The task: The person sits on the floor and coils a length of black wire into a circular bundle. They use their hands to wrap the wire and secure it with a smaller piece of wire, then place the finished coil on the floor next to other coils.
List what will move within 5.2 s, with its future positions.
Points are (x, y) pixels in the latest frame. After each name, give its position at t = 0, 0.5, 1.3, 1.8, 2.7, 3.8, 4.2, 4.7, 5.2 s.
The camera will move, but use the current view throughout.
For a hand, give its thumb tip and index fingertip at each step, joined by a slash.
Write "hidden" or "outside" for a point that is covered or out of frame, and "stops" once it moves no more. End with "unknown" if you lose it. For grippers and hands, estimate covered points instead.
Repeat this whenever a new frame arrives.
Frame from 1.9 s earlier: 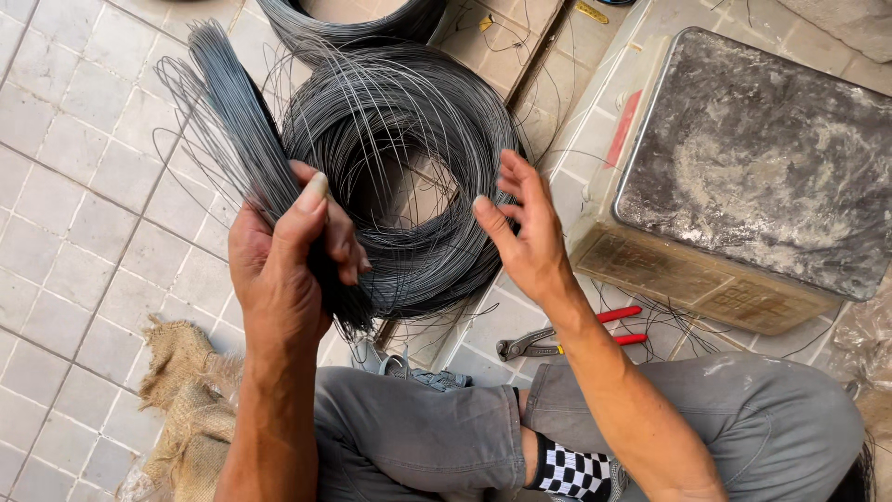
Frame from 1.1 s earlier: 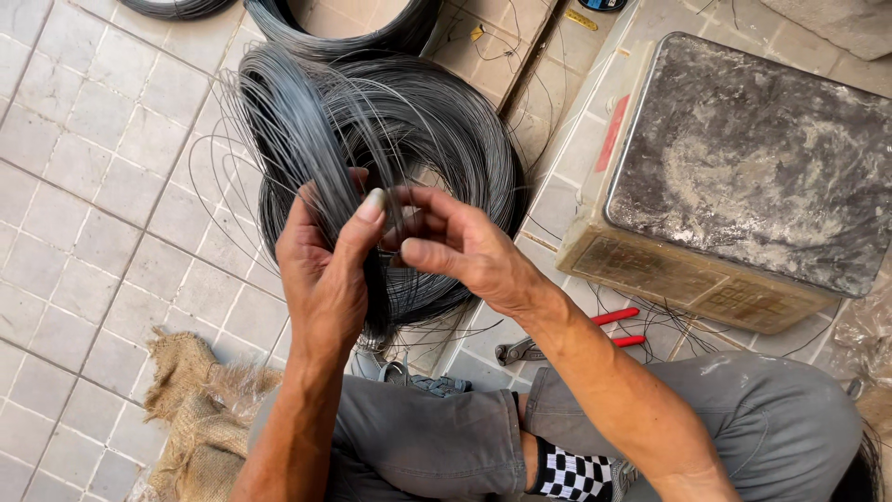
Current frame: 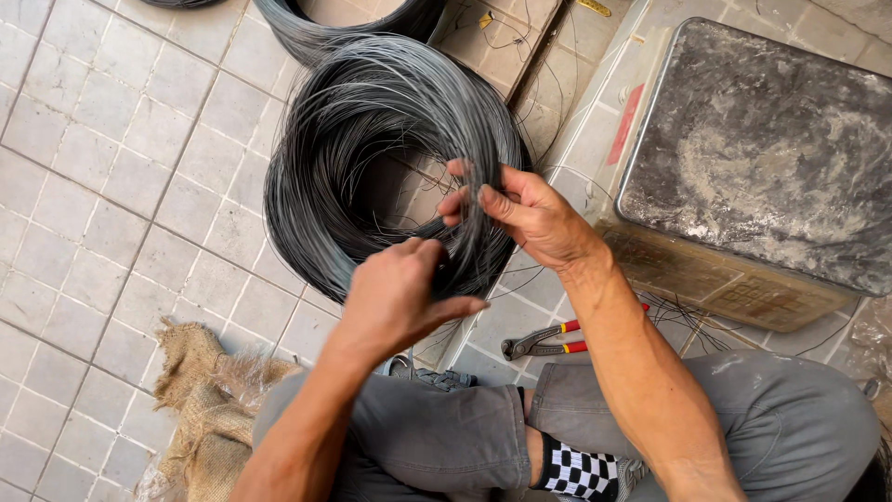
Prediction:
bundle of black wire loops: (390, 170) (387, 180) (397, 181) (390, 179) (397, 179) (391, 178) (383, 185) (397, 180) (408, 190)
left hand: (475, 313)/(437, 268) (470, 266)/(459, 257) (333, 191)/(276, 159) (311, 165)/(269, 141) (300, 165)/(285, 159) (275, 165)/(257, 149) (260, 166)/(256, 164) (322, 161)/(277, 156) (315, 195)/(283, 179)
right hand: (479, 188)/(451, 166) (518, 166)/(516, 151) (448, 117)/(449, 88) (444, 77)/(453, 78) (437, 120)/(460, 73) (474, 171)/(479, 166) (480, 173)/(476, 144) (511, 151)/(486, 142) (500, 152)/(478, 145)

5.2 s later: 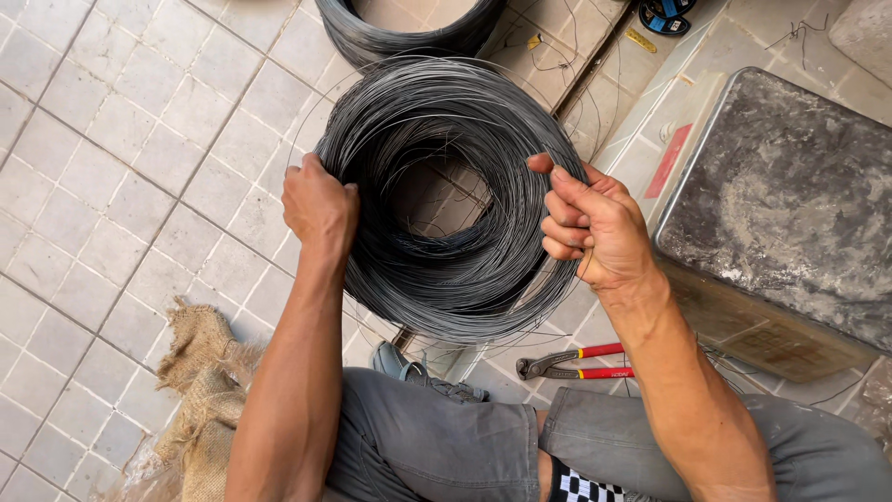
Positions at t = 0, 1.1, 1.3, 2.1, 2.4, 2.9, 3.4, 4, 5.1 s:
left hand: (350, 191)/(320, 172) (352, 150)/(341, 169) (356, 160)/(355, 195) (317, 157)/(295, 221) (336, 160)/(319, 207) (370, 194)/(341, 194) (365, 212)/(345, 227) (316, 170)/(323, 227) (353, 170)/(328, 186)
right hand: (554, 173)/(532, 163) (565, 156)/(556, 144) (551, 164)/(571, 141) (548, 179)/(559, 175) (551, 174)/(552, 179) (572, 183)/(558, 190) (553, 187)/(552, 192) (569, 174)/(578, 179) (560, 226)/(578, 241)

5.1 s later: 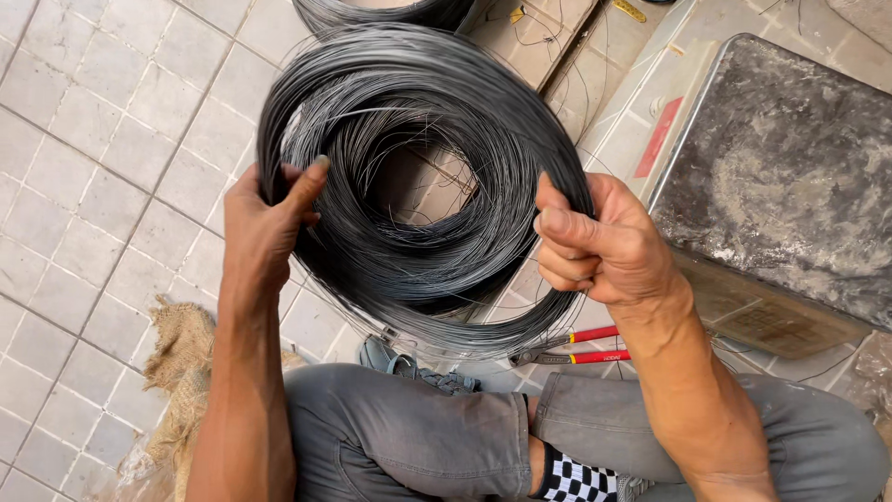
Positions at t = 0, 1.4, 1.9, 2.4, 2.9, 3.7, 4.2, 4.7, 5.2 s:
bundle of black wire loops: (422, 188) (383, 151) (403, 149) (336, 159) (225, 175) (286, 168) (250, 178) (282, 179) (286, 180)
left hand: (327, 158)/(303, 176) (433, 210)/(427, 285) (454, 226)/(442, 233) (363, 210)/(408, 247) (220, 286)/(259, 370) (337, 214)/(367, 250) (276, 234)/(311, 319) (356, 234)/(363, 228) (307, 235)/(327, 258)
right hand: (544, 214)/(564, 228) (614, 137)/(682, 93) (477, 286)/(450, 187) (515, 174)/(551, 132) (515, 165)/(519, 131) (429, 309)/(428, 260) (408, 347)/(375, 268) (368, 332)/(365, 262) (386, 381)/(414, 258)

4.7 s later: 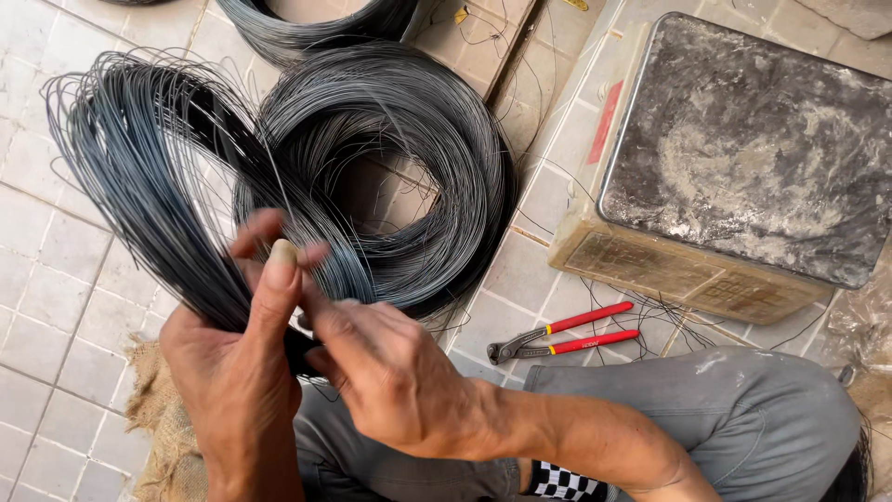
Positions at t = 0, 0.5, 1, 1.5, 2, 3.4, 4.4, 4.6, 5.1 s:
bundle of black wire loops: (202, 209) (206, 210) (142, 206) (176, 180) (169, 185) (177, 184) (138, 204) (232, 162) (237, 136)
red-handled wire cutters: (551, 339) (551, 339) (551, 339) (556, 333) (502, 284) (498, 291) (522, 294) stops
left hand: (286, 255)/(299, 248) (235, 262)/(261, 283) (95, 303)/(171, 346) (199, 257)/(239, 315) (195, 257)/(233, 316) (222, 267)/(236, 351) (238, 461)/(267, 445) (324, 400)/(367, 417) outside/(334, 464)
right hand: (311, 352)/(299, 283) (321, 401)/(334, 275) (503, 263)/(489, 267) (539, 347)/(528, 341) (485, 266)/(467, 264) (462, 255)/(448, 269) (494, 187)/(465, 170) (476, 172)/(444, 141) (453, 149)/(396, 152)

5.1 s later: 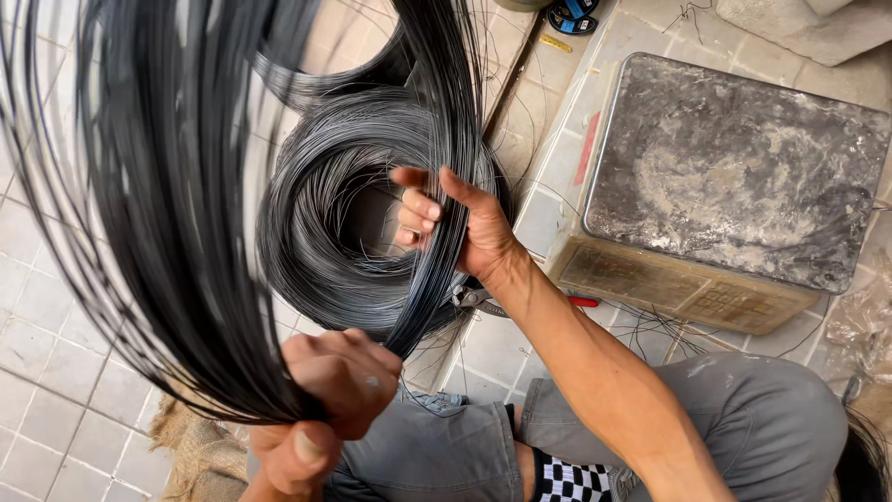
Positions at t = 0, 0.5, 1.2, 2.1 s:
bundle of black wire loops: (265, 167) (313, 120) (233, 102) (219, 136)
red-handled wire cutters: (516, 298) (516, 298) (516, 298) (504, 284)
left hand: (322, 440)/(339, 430) (217, 270)/(248, 316) (227, 263)/(271, 314) (257, 249)/(293, 304)
right hand: (444, 174)/(397, 178) (546, 116)/(548, 191) (476, 279)/(491, 243) (514, 296)/(479, 250)

